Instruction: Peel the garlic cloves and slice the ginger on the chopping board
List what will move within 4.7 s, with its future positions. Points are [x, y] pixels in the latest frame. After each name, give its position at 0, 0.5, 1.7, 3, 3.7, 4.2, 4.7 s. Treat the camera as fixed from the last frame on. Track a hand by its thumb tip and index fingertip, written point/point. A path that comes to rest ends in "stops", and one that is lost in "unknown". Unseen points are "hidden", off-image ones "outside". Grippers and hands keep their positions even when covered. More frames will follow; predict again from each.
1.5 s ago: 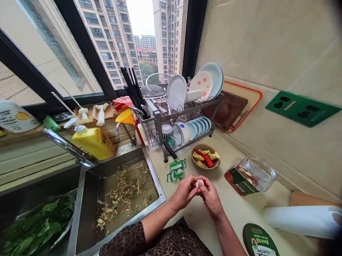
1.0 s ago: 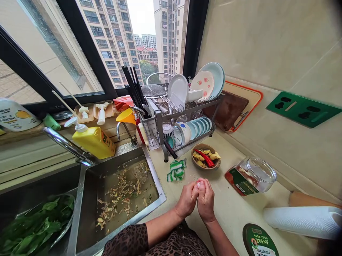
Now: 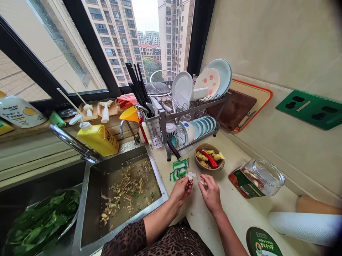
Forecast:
garlic clove: [191, 177] [196, 182] [200, 185] [194, 187] [204, 182] [200, 186] [200, 185]
left hand: [191, 176]/[191, 180] [196, 179]/[196, 184] [203, 187]/[200, 192] [200, 189]/[196, 194] [203, 189]/[196, 197] [198, 189]/[195, 191] [203, 186]/[199, 188]
right hand: [199, 183]/[198, 177] [198, 185]/[195, 182] [205, 187]/[202, 183] [200, 189]/[192, 189] [208, 182]/[207, 178] [206, 186]/[203, 181] [204, 187]/[201, 183]

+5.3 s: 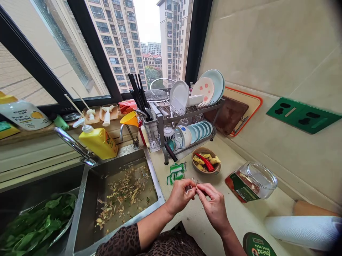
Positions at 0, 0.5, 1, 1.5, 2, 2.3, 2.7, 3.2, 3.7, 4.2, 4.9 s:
garlic clove: [196, 188] [196, 188] [199, 188] [195, 186] [200, 184] [203, 184] [199, 186] [198, 186] [199, 189] [203, 186] [199, 185]
left hand: [197, 188]/[197, 192] [195, 190]/[194, 189] [200, 185]/[195, 185] [199, 189]/[196, 187] [197, 188]/[195, 185] [199, 189]/[199, 194] [201, 188]/[197, 194] [198, 189]/[196, 196] [197, 191]/[194, 198] [196, 192]/[198, 197] [202, 189]/[198, 196]
right hand: [198, 190]/[194, 188] [201, 186]/[200, 181] [202, 188]/[200, 183] [198, 189]/[195, 186] [200, 185]/[200, 181] [205, 185]/[205, 179] [202, 189]/[199, 183] [201, 187]/[199, 182] [201, 188]/[198, 184] [207, 188]/[206, 181] [203, 189]/[199, 189]

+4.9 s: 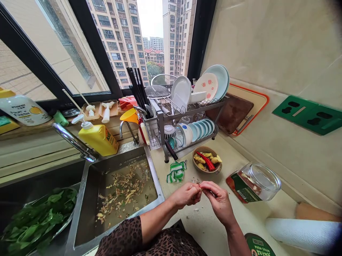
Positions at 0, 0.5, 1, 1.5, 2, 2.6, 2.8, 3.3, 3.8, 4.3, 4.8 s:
left hand: [202, 189]/[198, 197] [198, 187]/[194, 194] [198, 191]/[201, 198] [200, 184]/[199, 194] [202, 188]/[198, 188] [198, 187]/[197, 187] [198, 189]/[197, 188] [195, 187]/[197, 185] [203, 193]/[201, 194] [202, 193]/[201, 195] [201, 194]/[199, 195]
right hand: [203, 189]/[199, 189] [197, 191]/[197, 185] [209, 185]/[208, 180] [208, 183]/[206, 179] [201, 188]/[200, 187] [200, 188]/[197, 185] [204, 187]/[204, 183] [208, 187]/[207, 181] [202, 191]/[200, 187] [202, 192]/[200, 188] [200, 192]/[197, 189]

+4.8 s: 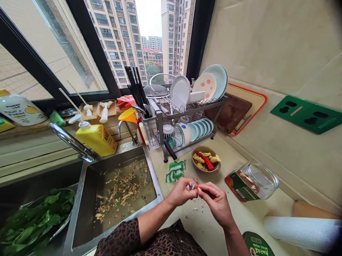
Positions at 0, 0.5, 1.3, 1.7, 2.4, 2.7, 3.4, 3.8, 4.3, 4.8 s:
garlic clove: [198, 187] [206, 187] [204, 187] [203, 189] [204, 184] [203, 185] [200, 188] [200, 188] [199, 187] [207, 185]
left hand: [200, 193]/[198, 195] [197, 185]/[196, 184] [204, 190]/[201, 191] [204, 189]/[201, 192] [204, 188]/[201, 190] [204, 187]/[202, 190] [203, 190]/[199, 192] [202, 189]/[199, 191] [199, 190]/[196, 190] [194, 186]/[191, 185]
right hand: [199, 192]/[196, 188] [209, 189]/[208, 182] [205, 188]/[205, 185] [204, 191]/[203, 189] [207, 188]/[206, 183] [205, 190]/[204, 185] [202, 193]/[203, 187] [202, 194]/[202, 187] [202, 191]/[202, 186] [212, 187]/[211, 183]

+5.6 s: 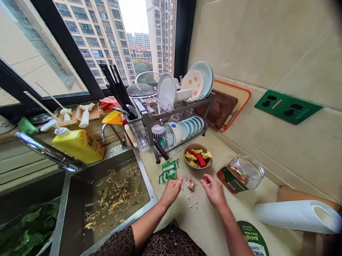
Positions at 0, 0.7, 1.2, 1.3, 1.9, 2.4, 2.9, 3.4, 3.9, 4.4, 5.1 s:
partial garlic bulb: [191, 185] [189, 183] [191, 184] [190, 184] [192, 185] [192, 186] [188, 188] [182, 186] [183, 183] [181, 177] hidden
unpeeled garlic clove: hidden hidden hidden hidden hidden [199, 177] [212, 143] [212, 143] [212, 143] [212, 143] [209, 139]
left hand: [183, 177]/[178, 191] [189, 179]/[189, 189] [189, 176]/[190, 187] stops
right hand: [202, 179]/[202, 177] [189, 181]/[188, 182] [194, 176]/[191, 183] [196, 174]/[193, 182] [194, 179]/[192, 185] [195, 178]/[191, 184] [191, 183]/[190, 184] [199, 185]/[196, 181] [216, 173]/[211, 171] [216, 140]/[216, 138] [209, 144]/[212, 142]

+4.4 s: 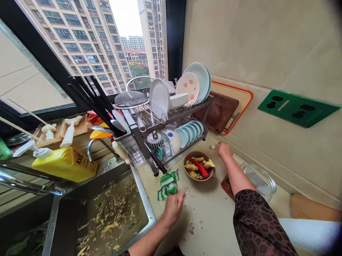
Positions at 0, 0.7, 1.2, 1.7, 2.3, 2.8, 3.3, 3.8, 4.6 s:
partial garlic bulb: [182, 193] hidden hidden [179, 198] [184, 205] [182, 205] [189, 222] [180, 238] hidden
left hand: [185, 193]/[179, 205] [190, 220]/[194, 216] [192, 220]/[189, 224] [183, 197]/[182, 200] [190, 205]/[188, 210] [187, 204]/[185, 212] [193, 222]/[188, 235] [186, 240]/[178, 253] unknown
right hand: [218, 146]/[218, 144] [210, 149]/[213, 146] [211, 139]/[212, 138] [195, 202]/[194, 198] [194, 207]/[194, 203] [200, 204]/[199, 200] [196, 222]/[195, 216] [183, 239]/[181, 240] unknown

